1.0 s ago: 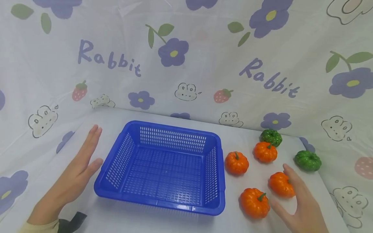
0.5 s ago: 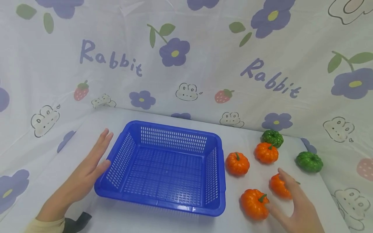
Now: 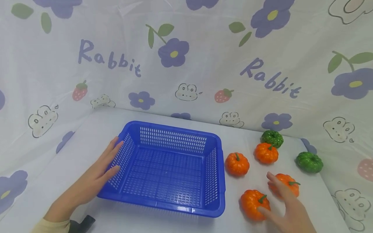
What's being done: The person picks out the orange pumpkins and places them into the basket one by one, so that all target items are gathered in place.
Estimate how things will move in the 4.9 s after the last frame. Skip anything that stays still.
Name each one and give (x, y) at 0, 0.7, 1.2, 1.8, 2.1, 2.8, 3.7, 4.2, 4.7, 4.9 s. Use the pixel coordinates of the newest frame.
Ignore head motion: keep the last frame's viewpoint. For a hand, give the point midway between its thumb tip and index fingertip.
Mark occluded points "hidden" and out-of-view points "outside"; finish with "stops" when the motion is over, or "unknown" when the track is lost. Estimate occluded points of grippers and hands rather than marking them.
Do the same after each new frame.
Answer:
orange pumpkin: (255, 205) (255, 205) (255, 205) (256, 204) (256, 203) (257, 186) (254, 172) (246, 163) (239, 158) (237, 156)
right hand: (256, 181) (248, 188) (247, 192) unknown

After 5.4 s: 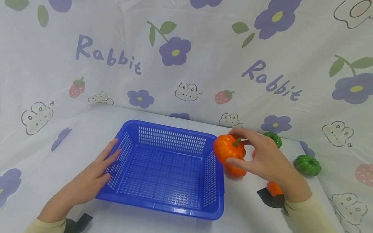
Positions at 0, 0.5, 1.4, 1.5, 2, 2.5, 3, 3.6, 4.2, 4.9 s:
orange pumpkin: (230, 150) (223, 145) (211, 138) (209, 137) (201, 134) (196, 133) (185, 132) (175, 130) (164, 131) (153, 129)
right hand: (227, 144) (221, 139) (210, 134) (209, 133) (201, 132) (195, 131) (186, 128) (177, 127) (167, 128) (156, 126)

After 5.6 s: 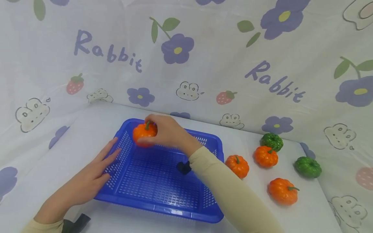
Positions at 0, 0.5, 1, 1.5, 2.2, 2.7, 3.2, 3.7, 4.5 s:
orange pumpkin: (145, 135) (141, 142) (139, 148) (140, 151) (143, 152) stops
right hand: (149, 131) (145, 139) (144, 146) (144, 145) (149, 141) (156, 134) (164, 133) (176, 129) (186, 129)

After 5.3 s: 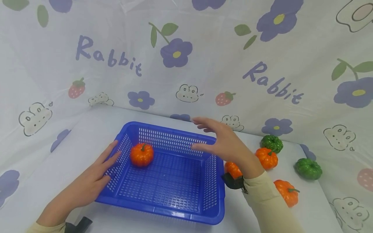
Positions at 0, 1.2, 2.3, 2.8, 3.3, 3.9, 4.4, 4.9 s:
right hand: (195, 131) (217, 132) (235, 137) (241, 142) (244, 145) (245, 148) (244, 150) (240, 152)

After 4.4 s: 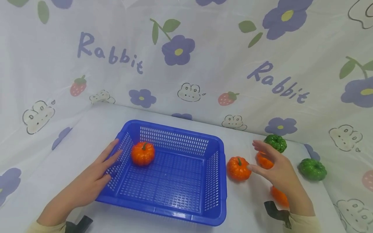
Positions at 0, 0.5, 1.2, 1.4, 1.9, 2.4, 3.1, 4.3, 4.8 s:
orange pumpkin: (239, 168) (239, 168) (239, 168) (239, 168) (239, 168) (239, 168) (240, 167) (244, 160) (247, 157)
right hand: (247, 149) (243, 151) (241, 156) (240, 157) (240, 159) (238, 160) (239, 159) (243, 153) (246, 151)

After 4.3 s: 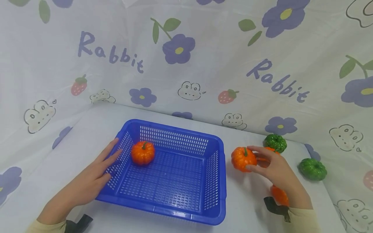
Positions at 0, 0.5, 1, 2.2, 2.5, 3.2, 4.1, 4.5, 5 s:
orange pumpkin: (244, 159) (247, 157) (246, 154) (242, 147) (239, 145) (233, 143) (223, 141) (216, 142) (209, 146)
right hand: (243, 152) (246, 150) (247, 148) (243, 141) (240, 140) (234, 137) (225, 136) (219, 138) (213, 141)

